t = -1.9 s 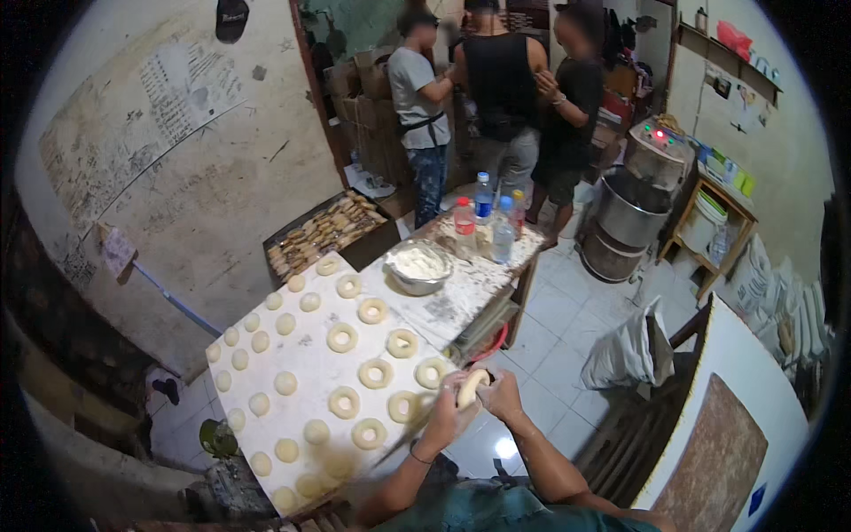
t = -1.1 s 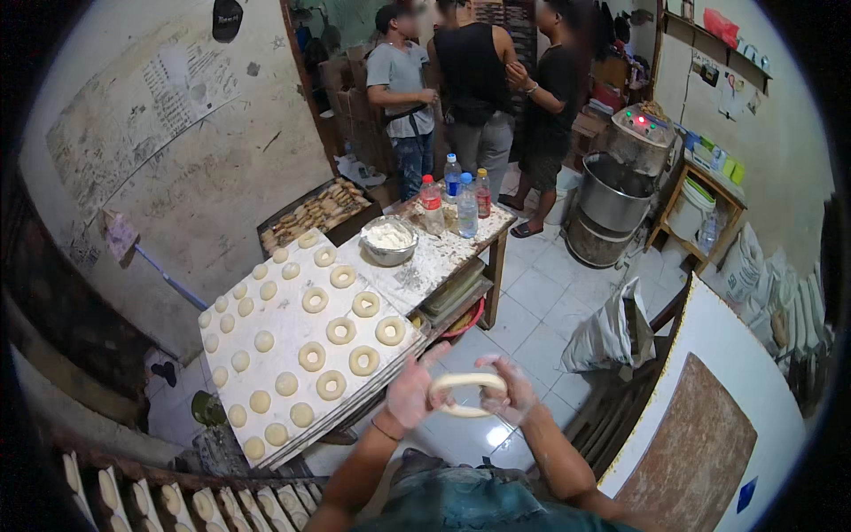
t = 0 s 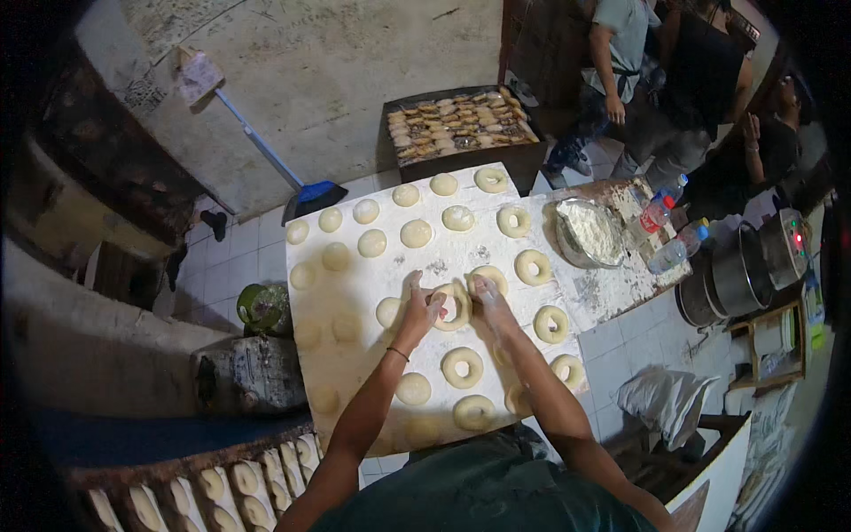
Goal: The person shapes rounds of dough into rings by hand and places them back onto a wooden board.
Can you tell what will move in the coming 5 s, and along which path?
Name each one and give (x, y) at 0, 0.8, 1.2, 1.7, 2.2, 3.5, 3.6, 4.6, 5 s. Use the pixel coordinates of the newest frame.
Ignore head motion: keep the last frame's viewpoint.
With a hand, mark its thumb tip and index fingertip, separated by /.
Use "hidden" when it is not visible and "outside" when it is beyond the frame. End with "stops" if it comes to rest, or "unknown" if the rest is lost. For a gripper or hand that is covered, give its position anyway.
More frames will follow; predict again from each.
pale dough piece: (457, 217) (463, 263) (572, 370) (635, 452) (624, 486) (468, 235) stops
pale dough piece: (416, 233) (416, 233) (416, 233) (416, 233) (416, 233) (416, 236) (408, 245) (609, 426) (631, 455)
left hand: (440, 300)/(420, 276) (459, 313)/(447, 286) (568, 380)/(564, 354) (618, 442)/(633, 422) (621, 451)/(624, 448) (425, 263)/(404, 236) (396, 278)/(377, 253) (593, 411)/(602, 391) (616, 448)/(625, 427)
right hand: (477, 286)/(469, 282) (462, 277)/(467, 256) (568, 369)/(573, 354) (636, 445)/(643, 425) (644, 460)/(640, 440) (422, 238)/(418, 223) (413, 252)/(409, 234) (608, 436)/(618, 420) (658, 432)/(655, 412)

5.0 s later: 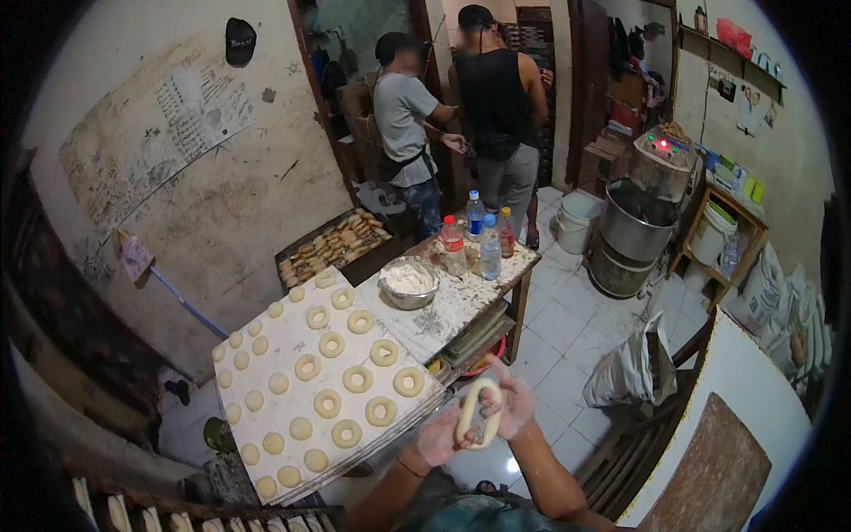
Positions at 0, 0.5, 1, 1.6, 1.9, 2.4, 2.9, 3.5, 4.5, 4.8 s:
pale dough piece: (479, 414) (410, 373) (313, 354) (299, 339) (291, 335) stops
pale dough piece: (296, 294) (296, 294) (296, 294) (307, 297) (303, 302) (403, 356) (481, 399) (427, 387) (300, 296) (303, 294)
left hand: (456, 412)/(468, 395) (374, 364)/(385, 355) (298, 345)/(300, 340) (306, 354)/(301, 344) (297, 335)/(285, 320) (409, 367)/(400, 346) (450, 398)/(469, 383) (382, 365)/(406, 366) (301, 306)/(289, 301) (276, 332)/(267, 324)
right hand: (503, 384)/(486, 369) (451, 340)/(433, 339) (316, 332)/(313, 338) (313, 296)/(311, 291) (305, 314)/(308, 303) (411, 358)/(411, 347) (507, 382)/(498, 357) (468, 342)/(441, 339) (305, 284)/(306, 282) (287, 319)/(286, 312)

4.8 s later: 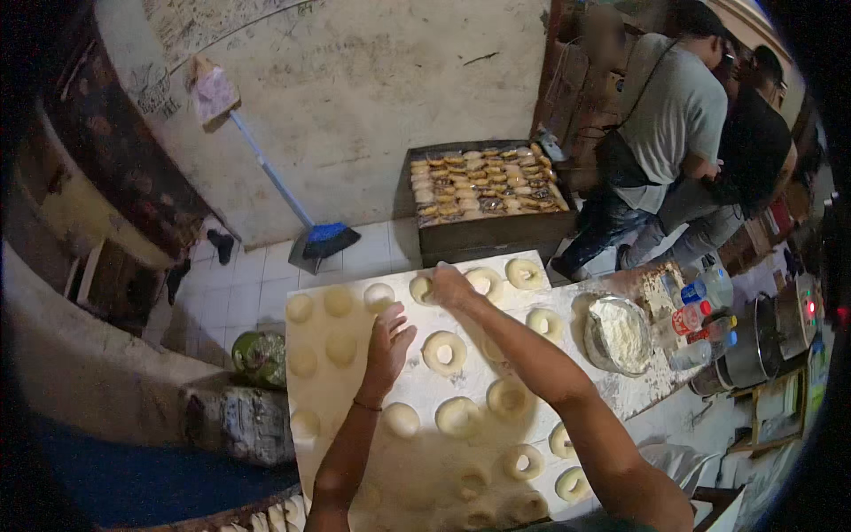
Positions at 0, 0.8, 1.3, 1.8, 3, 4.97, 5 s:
pale dough piece: (424, 289) (606, 512) outside outside (437, 293) stops
pale dough piece: (418, 531) (418, 531) (418, 531) (418, 531) hidden outside outside
left hand: (415, 332)/(401, 307) (586, 496)/(592, 479) outside/(626, 528) (585, 517)/(601, 509) (359, 402)/(342, 376) outside outside
right hand: (427, 294)/(427, 279) (597, 501)/(605, 489) outside/(640, 524) (650, 505)/(636, 489) (425, 510)/(412, 496) outside outside

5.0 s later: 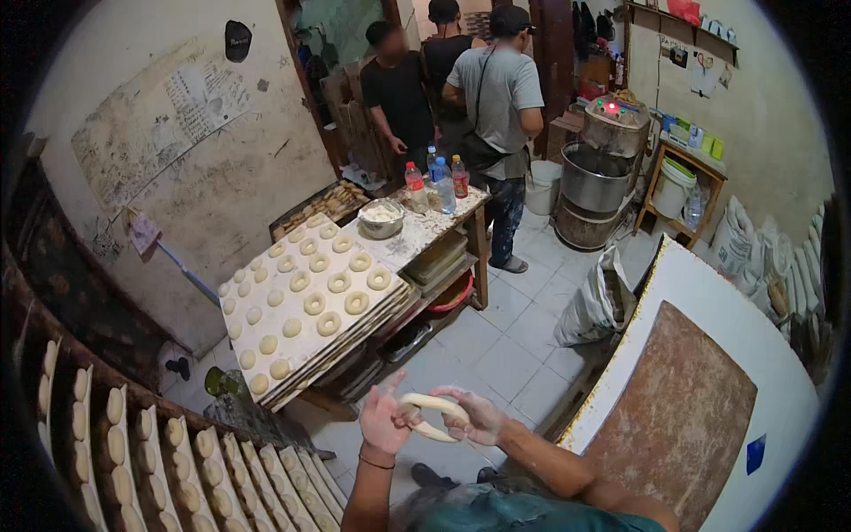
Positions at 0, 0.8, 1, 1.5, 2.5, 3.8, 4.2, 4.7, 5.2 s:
pale dough piece: (433, 416) (342, 399) (316, 372) (303, 353) (297, 348) stops
pale dough piece: (291, 327) (291, 327) (291, 327) (296, 337) (399, 396) (318, 369) (286, 329) stops
pale dough piece: (275, 298) (275, 298) (275, 298) (275, 298) (275, 298) (275, 298) (275, 298) (280, 309) (366, 324)
left hand: (399, 406)/(417, 383) (315, 384)/(338, 385) (295, 358)/(298, 359) (314, 371)/(306, 357) (398, 396)/(390, 382) (294, 350)/(309, 348) (288, 334)/(272, 321) (283, 327)/(273, 317) (366, 330)/(359, 313)
right hand: (453, 386)/(429, 390) (335, 366)/(328, 374) (318, 344)/(316, 351) (300, 341)/(294, 335) (411, 402)/(409, 386) (324, 338)/(316, 349) (292, 305)/(296, 303) (281, 318)/(281, 307) (372, 326)/(372, 316)

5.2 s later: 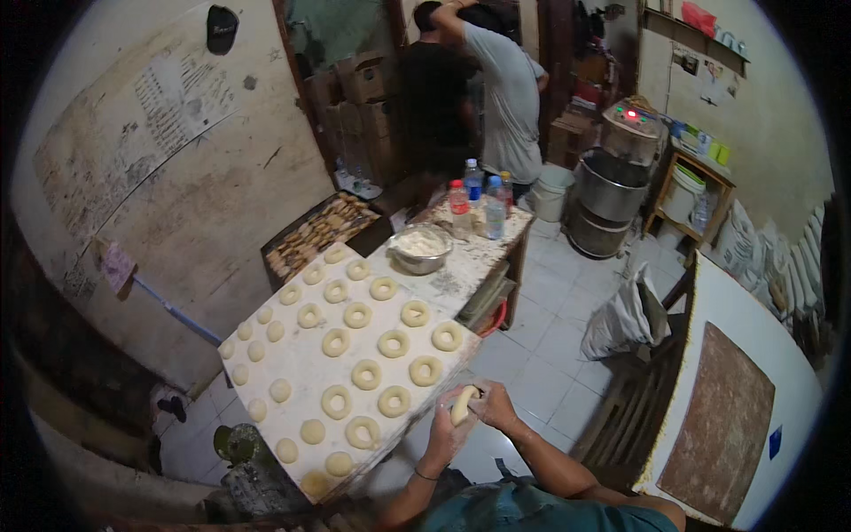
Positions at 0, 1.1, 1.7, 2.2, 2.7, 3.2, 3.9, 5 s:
pale dough piece: (464, 403) (489, 401) (317, 374) (308, 370) stops
pale dough piece: (274, 331) (274, 331) (274, 331) (283, 335) (374, 352) (529, 379) (512, 389) (286, 341)
left hand: (466, 411)/(451, 391) (437, 390)/(457, 380) (311, 375)/(298, 371) (309, 402)/(288, 394) (379, 358)/(365, 347) (513, 383)/(505, 363) (467, 367)/(482, 358) (290, 363)/(270, 356)
right hand: (464, 400)/(461, 388) (518, 376)/(506, 375) (321, 356)/(319, 354) (288, 339)/(283, 329) (381, 362)/(380, 349) (528, 378)/(528, 365) (536, 362)/(515, 359) (279, 315)/(278, 311)

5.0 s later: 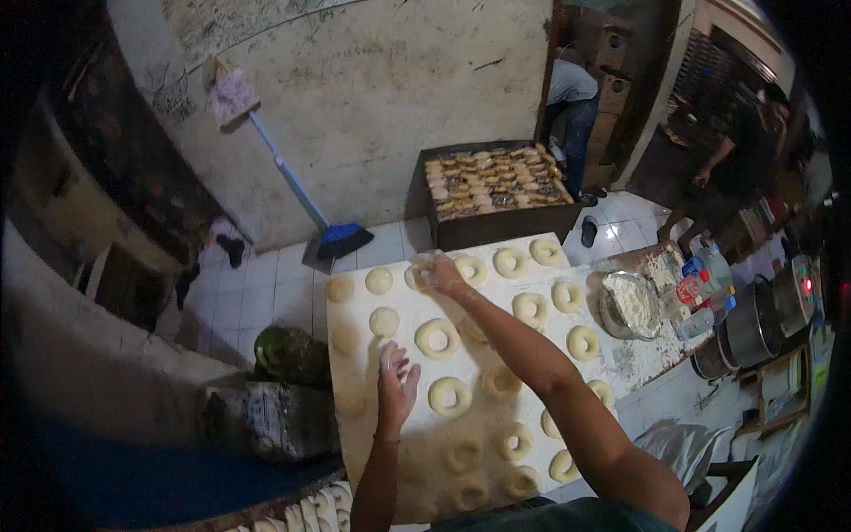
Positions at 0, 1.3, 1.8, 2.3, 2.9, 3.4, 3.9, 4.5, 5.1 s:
pale dough piece: (419, 277) (674, 500) (666, 518) (504, 417) (420, 289) stops
pale dough piece: (419, 509) (419, 509) (419, 509) hidden hidden hidden (517, 517) outside outside
left hand: (421, 368)/(396, 343) (667, 492)/(678, 476) (666, 493)/(670, 481) (481, 367)/(498, 368) (378, 346)/(360, 322) (404, 487)/(382, 469) (509, 529)/(498, 511) outside/(525, 531) outside
right hand: (424, 278)/(424, 269) (676, 489)/(676, 481) (685, 489)/(680, 482) (520, 373)/(500, 378) (437, 461)/(420, 451) (413, 512)/(395, 500) outside/(525, 510) outside outside

